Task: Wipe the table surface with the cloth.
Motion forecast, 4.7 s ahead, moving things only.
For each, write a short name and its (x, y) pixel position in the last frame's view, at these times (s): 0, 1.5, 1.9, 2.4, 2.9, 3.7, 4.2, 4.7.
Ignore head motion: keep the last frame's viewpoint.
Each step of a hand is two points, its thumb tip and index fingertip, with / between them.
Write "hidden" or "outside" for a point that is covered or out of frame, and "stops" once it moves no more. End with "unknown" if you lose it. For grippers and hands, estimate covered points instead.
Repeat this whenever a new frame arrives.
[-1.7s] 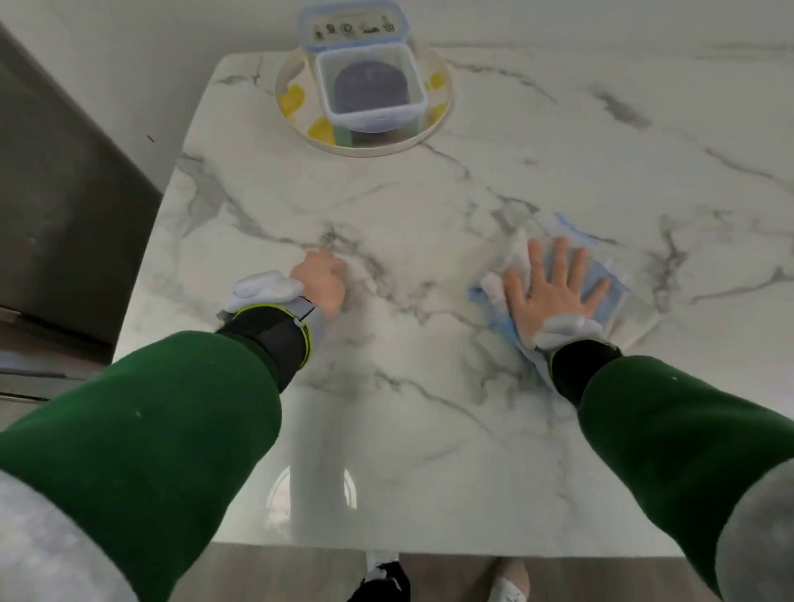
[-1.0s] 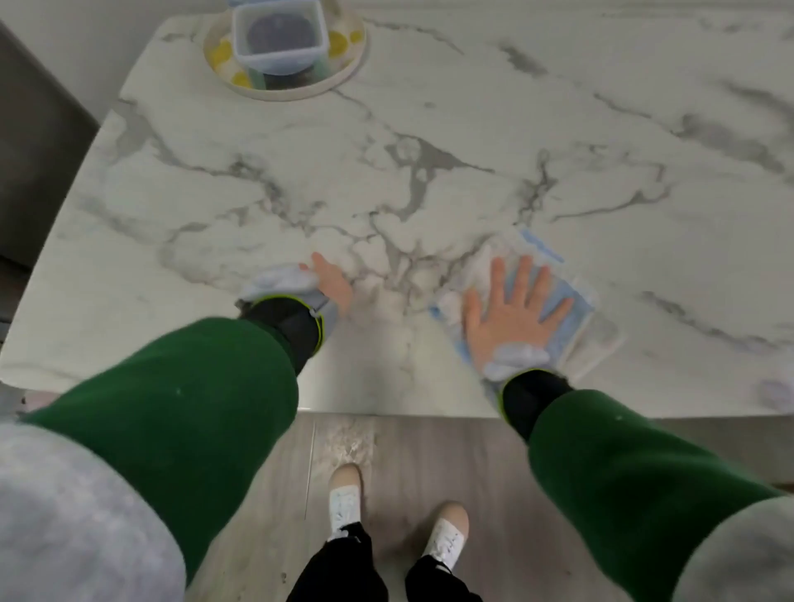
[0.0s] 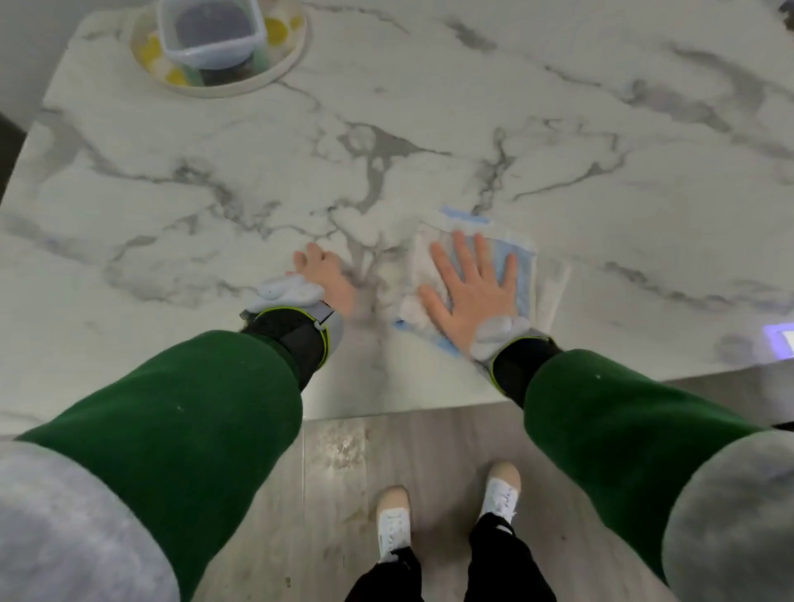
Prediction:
blue, white and grey striped cloth: (479, 285) (623, 242) (685, 285) (715, 302) (714, 302) (740, 194) (692, 133) (623, 142)
left hand: (330, 278)/(325, 258) (465, 247)/(447, 227) (541, 255)/(532, 225) (594, 261)/(575, 240) (599, 253)/(572, 243) (570, 192)/(550, 173) (507, 178)/(500, 153) (502, 185)/(501, 163)
right hand: (428, 289)/(441, 243) (569, 240)/(587, 204) (631, 287)/(642, 242) (666, 314)/(655, 266) (678, 311)/(663, 262) (693, 191)/(709, 157) (644, 134)/(658, 105) (587, 154)/(577, 123)

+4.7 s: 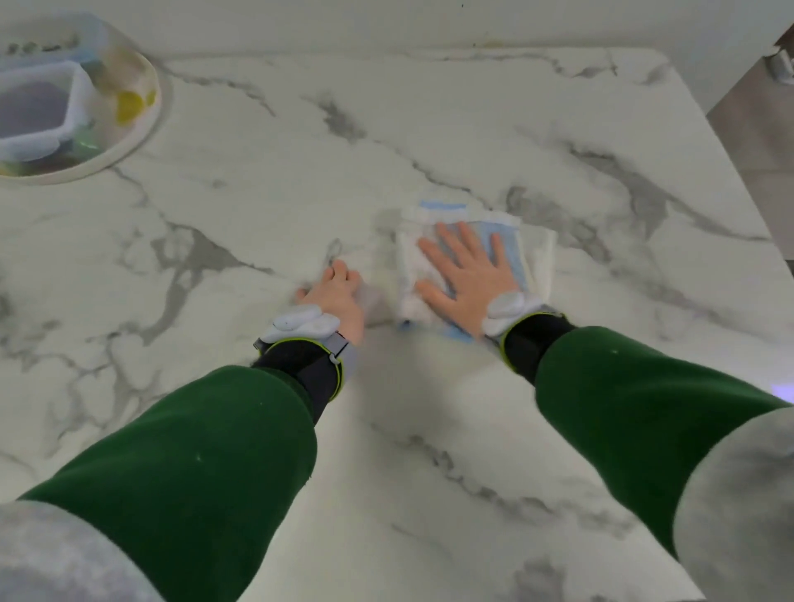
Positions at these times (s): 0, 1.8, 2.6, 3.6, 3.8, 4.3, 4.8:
blue, white and grey striped cloth: (471, 269) (752, 469) (789, 474) (666, 381) (615, 377) (577, 354) (552, 324)
left hand: (337, 305)/(349, 272) (604, 396)/(585, 364) (601, 388)/(587, 348) (589, 371)/(591, 355) (552, 393)/(553, 371) (510, 398)/(514, 353) (508, 289)/(508, 291)
right hand: (423, 283)/(426, 239) (686, 474)/(687, 406) (718, 471)/(723, 404) (609, 381)/(617, 328) (570, 351)/(558, 313) (627, 273)/(595, 248) (628, 353)/(577, 308)

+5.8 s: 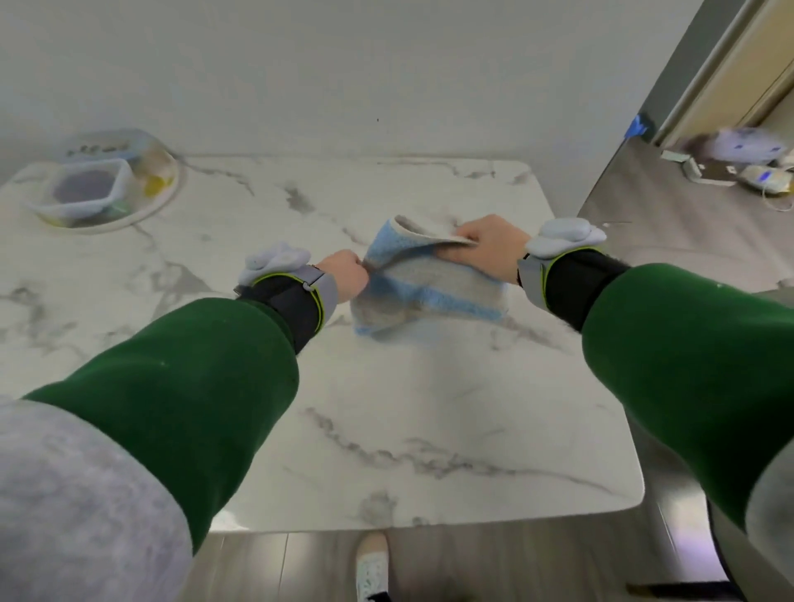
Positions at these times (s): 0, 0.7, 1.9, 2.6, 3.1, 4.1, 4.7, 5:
blue, white and grey striped cloth: (424, 276) (408, 402) (516, 431) (521, 396) (537, 403) (538, 351) (518, 243) (510, 212)
left hand: (358, 277)/(359, 280) (367, 398)/(354, 411) (482, 404)/(485, 379) (542, 428)/(502, 333) (561, 435)/(514, 344) (553, 365)/(525, 299) (511, 225)/(506, 201) (502, 195)/(499, 174)
right hand: (435, 246)/(456, 260) (398, 364)/(410, 369) (493, 425)/(495, 381) (524, 369)/(530, 334) (541, 379)/(544, 345) (549, 333)/(553, 303) (528, 225)/(532, 206) (518, 194)/(522, 177)

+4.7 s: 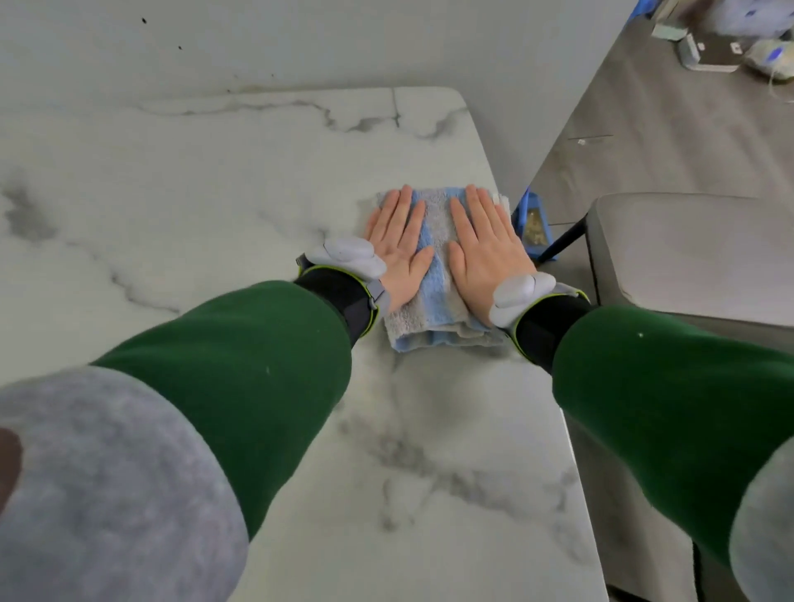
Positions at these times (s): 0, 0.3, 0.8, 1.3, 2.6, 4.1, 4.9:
blue, white and grey striped cloth: (439, 268) (427, 200) (412, 142) (320, 146) (232, 188) (274, 314) (324, 340)
left hand: (424, 239)/(414, 189) (410, 172)/(402, 127) (396, 116)/(384, 80) (302, 121)/(292, 88) (205, 169)/(195, 126) (250, 292)/(234, 240) (298, 318)/(287, 265)
right hand: (455, 237)/(461, 194) (439, 167)/(446, 129) (421, 109)/(428, 75) (323, 113)/(332, 77) (229, 156)/(234, 118) (280, 289)/(289, 242) (333, 311)/(339, 264)

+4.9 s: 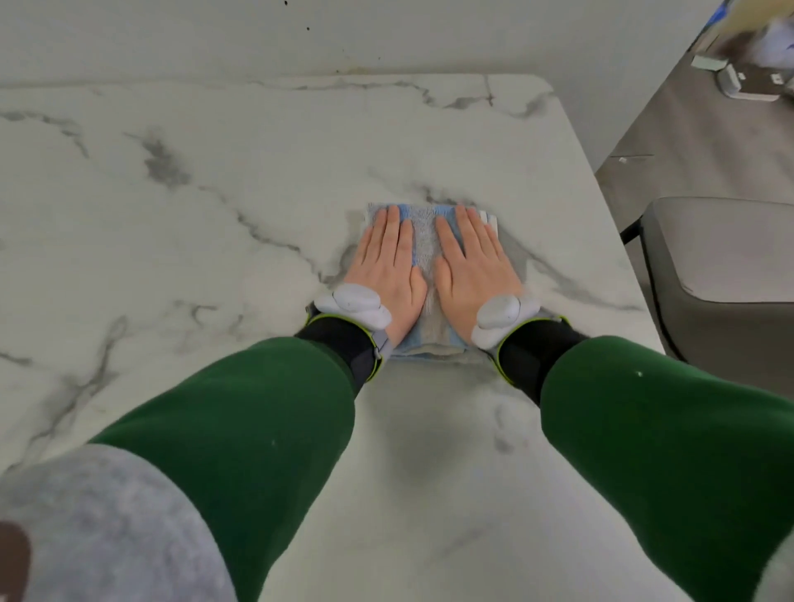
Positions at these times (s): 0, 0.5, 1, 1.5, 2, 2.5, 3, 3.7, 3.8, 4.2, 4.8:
blue, white and grey striped cloth: (429, 283) (438, 214) (444, 397) outside outside (295, 553) (285, 348) (293, 176) (291, 160) (293, 126) (250, 127)
left hand: (408, 259)/(400, 212) (417, 191)/(408, 150) (419, 376)/(404, 318) outside/(398, 536) outside (266, 525)/(249, 457) (259, 327)/(246, 276) (272, 157)/(264, 117) (272, 140)/(265, 102) (271, 106)/(265, 71) (226, 107)/(220, 71)
right hand: (444, 253)/(448, 213) (452, 188)/(456, 152) (460, 372)/(461, 317) outside/(467, 537) outside (296, 537)/(311, 461) (287, 322)/(295, 271) (296, 151)/(305, 119) (296, 134)/(303, 104) (297, 100)/(303, 72) (251, 103)/(259, 75)

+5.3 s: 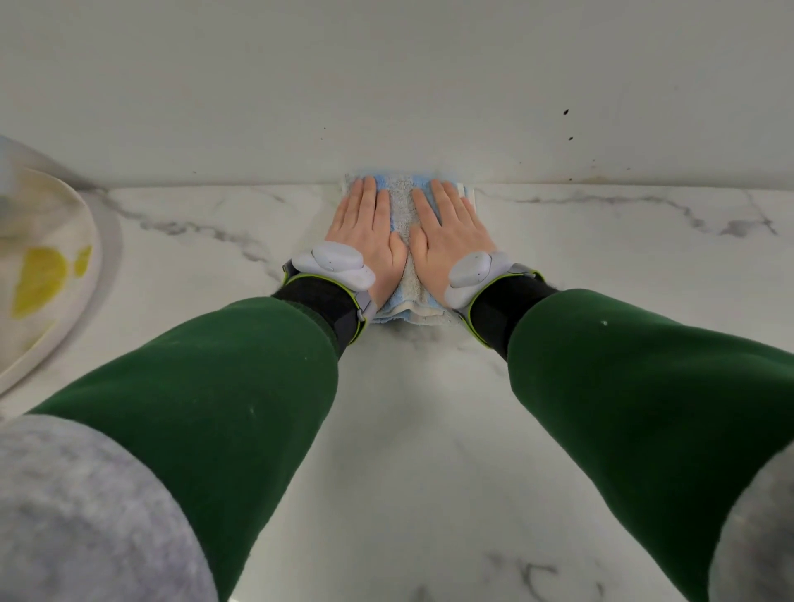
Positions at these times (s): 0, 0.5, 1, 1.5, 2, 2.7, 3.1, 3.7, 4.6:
blue, white and grey striped cloth: (407, 248) (414, 330) (415, 545) outside outside outside outside outside (234, 304)
left hand: (386, 226)/(376, 182) (390, 310)/(377, 254) (387, 525)/(367, 442) outside outside outside outside outside/(116, 566) (206, 282)/(196, 226)
right hand: (419, 224)/(424, 186) (427, 307)/(432, 260) (430, 529)/(439, 446) outside outside outside outside outside/(206, 560) (238, 279)/(255, 231)

